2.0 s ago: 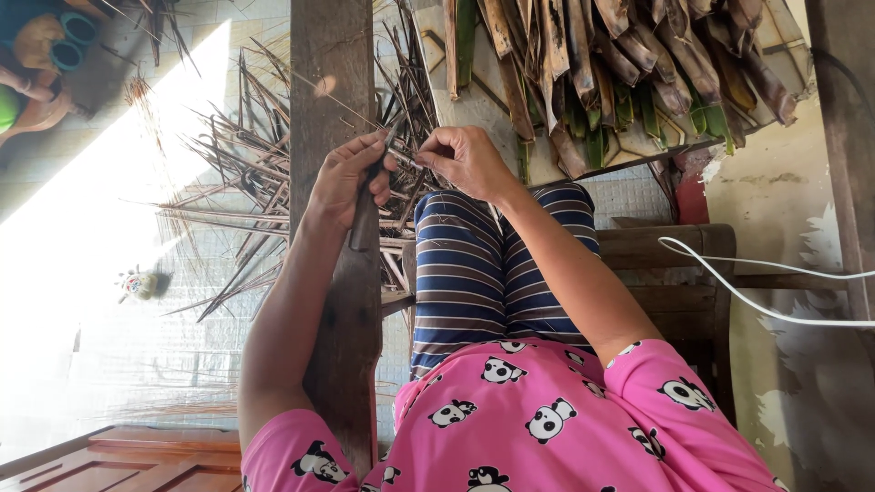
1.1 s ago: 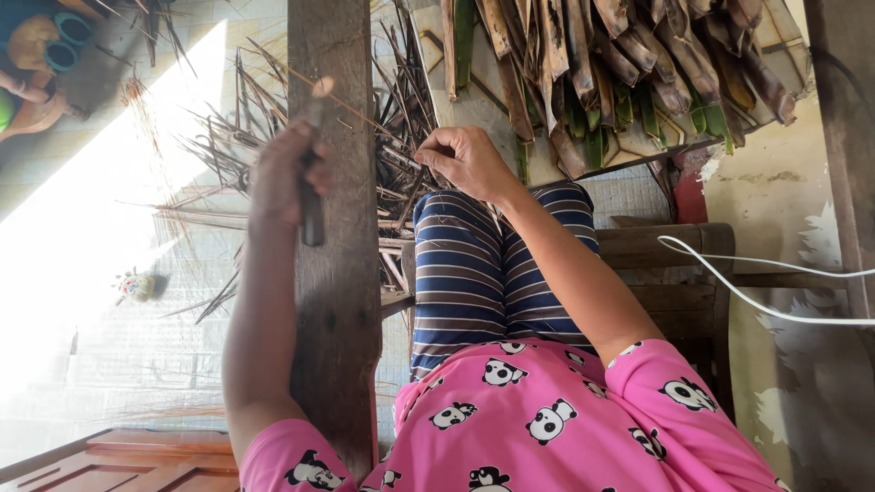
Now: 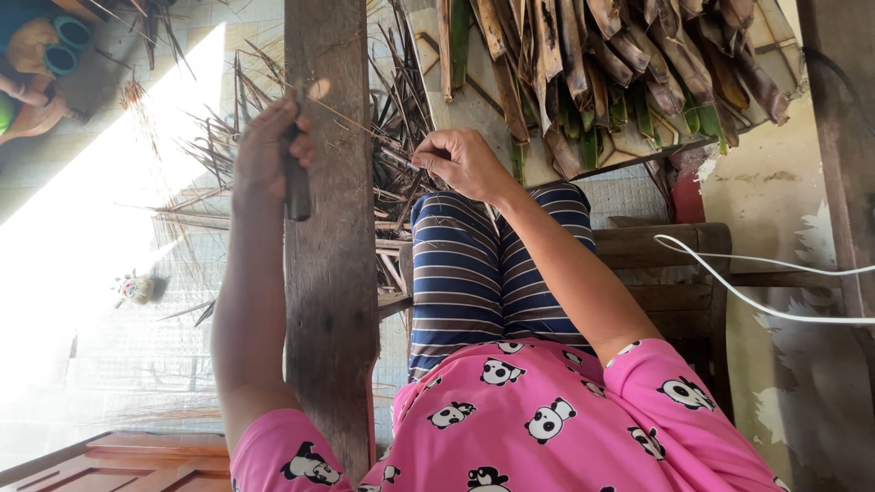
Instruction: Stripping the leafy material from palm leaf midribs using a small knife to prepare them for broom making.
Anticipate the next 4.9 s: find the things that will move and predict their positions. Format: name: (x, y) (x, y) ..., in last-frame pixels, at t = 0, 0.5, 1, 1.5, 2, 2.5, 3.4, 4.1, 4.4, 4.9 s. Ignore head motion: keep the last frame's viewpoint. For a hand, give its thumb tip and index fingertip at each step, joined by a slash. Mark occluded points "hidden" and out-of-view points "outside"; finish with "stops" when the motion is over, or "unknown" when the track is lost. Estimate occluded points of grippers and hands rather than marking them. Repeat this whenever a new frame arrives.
small knife with dark handle: (294, 153) (256, 159) (369, 192) (266, 128) (386, 199) (355, 186) (343, 197) (390, 201) (378, 196) (253, 164)
thin palm leaf midrib: (342, 115) (347, 106) (355, 103) (339, 106) (351, 117) (339, 116) (335, 118) (346, 120) (345, 119) (337, 131)
left hand: (295, 105)/(302, 95) (250, 97)/(255, 86) (384, 151)/(390, 137) (263, 76)/(272, 63) (398, 162)/(404, 151) (357, 146)/(363, 137) (339, 146)/(345, 138) (398, 165)/(405, 153) (383, 158)/(389, 149) (237, 131)/(248, 121)

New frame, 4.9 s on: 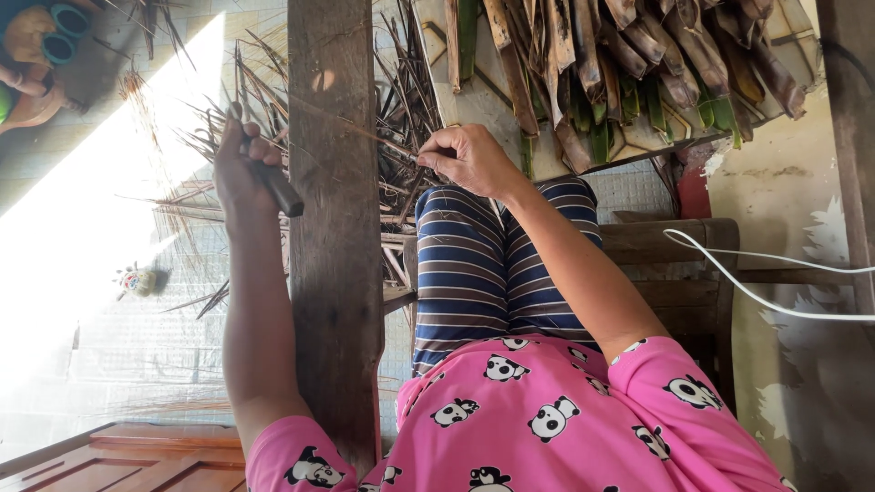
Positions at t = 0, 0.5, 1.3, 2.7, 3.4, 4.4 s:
small knife with dark handle: (256, 154) (387, 195) (288, 168) (331, 178) (393, 194) (340, 192)
left hand: (239, 121)/(251, 111) (399, 157)/(403, 145) (275, 118)/(289, 124) (320, 125)/(337, 137) (400, 153)/(407, 139) (339, 143)/(348, 131)

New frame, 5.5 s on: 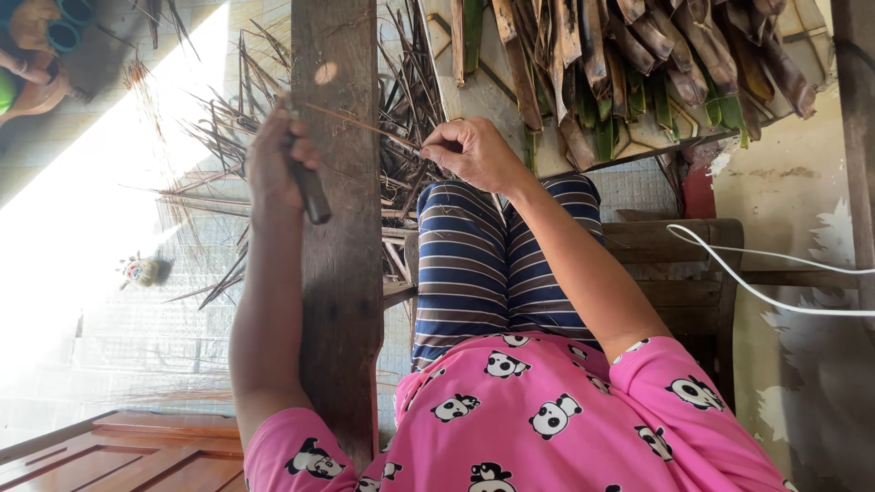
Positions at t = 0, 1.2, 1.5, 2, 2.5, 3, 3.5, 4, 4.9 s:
small knife with dark handle: (295, 159) (325, 168) (316, 174) (385, 190) (269, 152) (380, 193) (268, 157) (281, 170) (321, 138)
left hand: (284, 112)/(290, 105) (316, 127)/(324, 111) (305, 122)/(320, 125) (393, 150)/(397, 144) (253, 108)/(264, 112) (394, 153)/(399, 140) (251, 114)/(257, 97) (253, 120)/(272, 120) (306, 93)/(315, 86)

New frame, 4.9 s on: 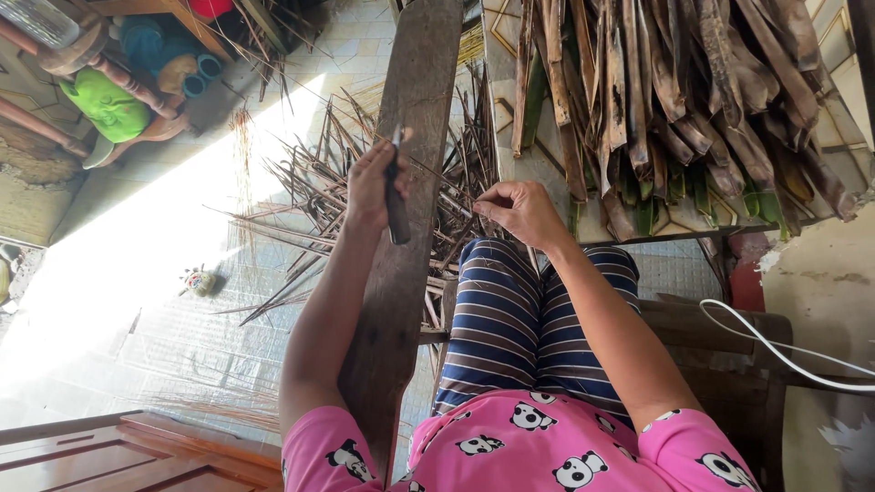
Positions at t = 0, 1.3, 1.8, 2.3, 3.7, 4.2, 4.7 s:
small knife with dark handle: (392, 184) (437, 224) (444, 234) (416, 214) (458, 234) (451, 229) (354, 186)
thin palm leaf midrib: (417, 163) (416, 153) (419, 155) (417, 160) (431, 150) (428, 151) (413, 171)
left hand: (388, 148)/(396, 144) (440, 193)/(448, 183) (457, 203)/(462, 192) (425, 184)/(429, 180) (468, 200)/(474, 191) (463, 195)/(468, 190) (347, 153)/(354, 156)

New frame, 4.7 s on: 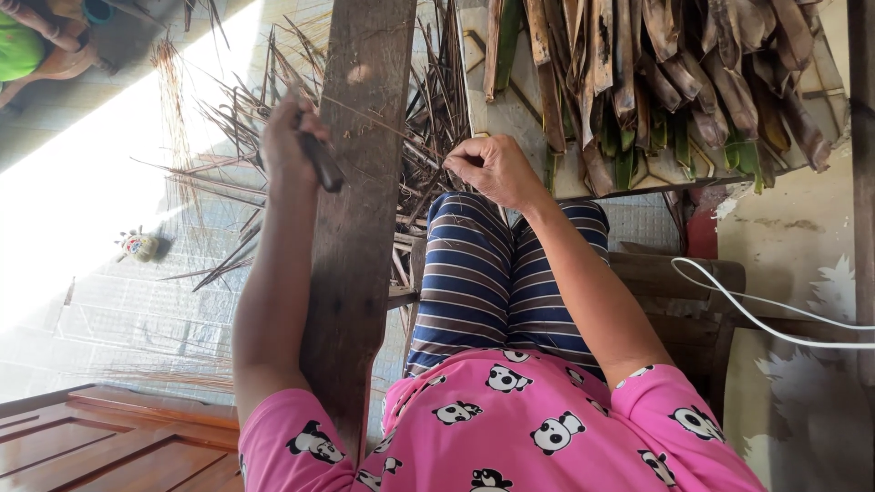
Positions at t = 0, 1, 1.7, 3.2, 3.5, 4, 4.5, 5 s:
small knife with dark handle: (306, 138) (361, 159) (419, 190) (402, 181) (374, 161) (362, 161) (415, 185) (327, 145)
thin palm leaf midrib: (376, 120) (380, 113) (389, 100) (389, 101) (382, 103) (395, 97) (396, 96) (379, 115)
left hand: (294, 97)/(304, 101) (359, 119)/(366, 109) (434, 155)/(439, 144) (414, 143)/(420, 135) (380, 121)/(387, 115) (355, 117)/(366, 104) (430, 150)/(438, 139) (319, 98)/(329, 86)

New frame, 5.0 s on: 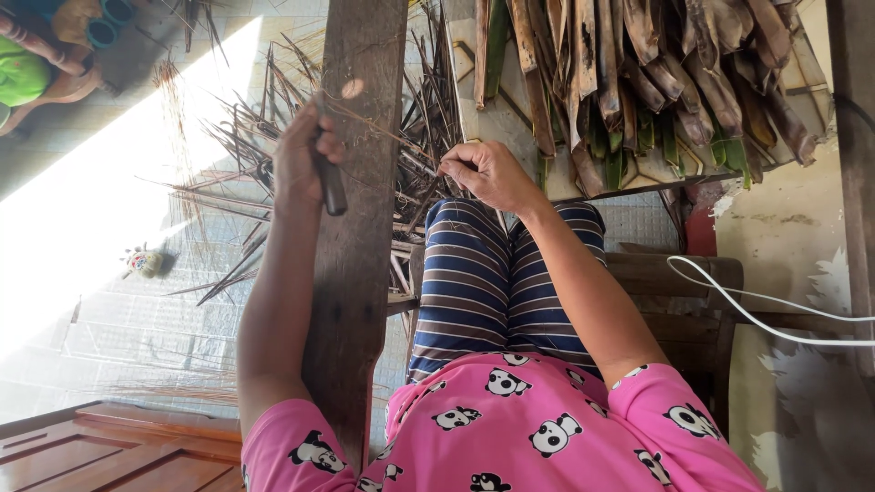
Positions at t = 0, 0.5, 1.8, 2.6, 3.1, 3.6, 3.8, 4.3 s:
small knife with dark handle: (323, 154) (407, 198) (412, 195) (413, 194) (367, 172) (310, 158) (392, 192) (380, 182)
thin palm leaf midrib: (372, 124) (384, 108) (381, 108) (378, 112) (372, 117) (373, 112) (385, 108) (377, 113)
left hand: (314, 109)/(323, 98) (418, 159)/(423, 150) (426, 157)/(432, 150) (428, 156)/(430, 152) (370, 129)/(373, 128) (296, 106)/(312, 114) (404, 151)/(410, 143) (392, 139)/(396, 133)
right hand: (439, 166)/(445, 183) (445, 158)/(444, 171) (437, 165)/(436, 163) (440, 158)/(433, 165) (439, 165)/(432, 167) (442, 162)/(437, 175) stops

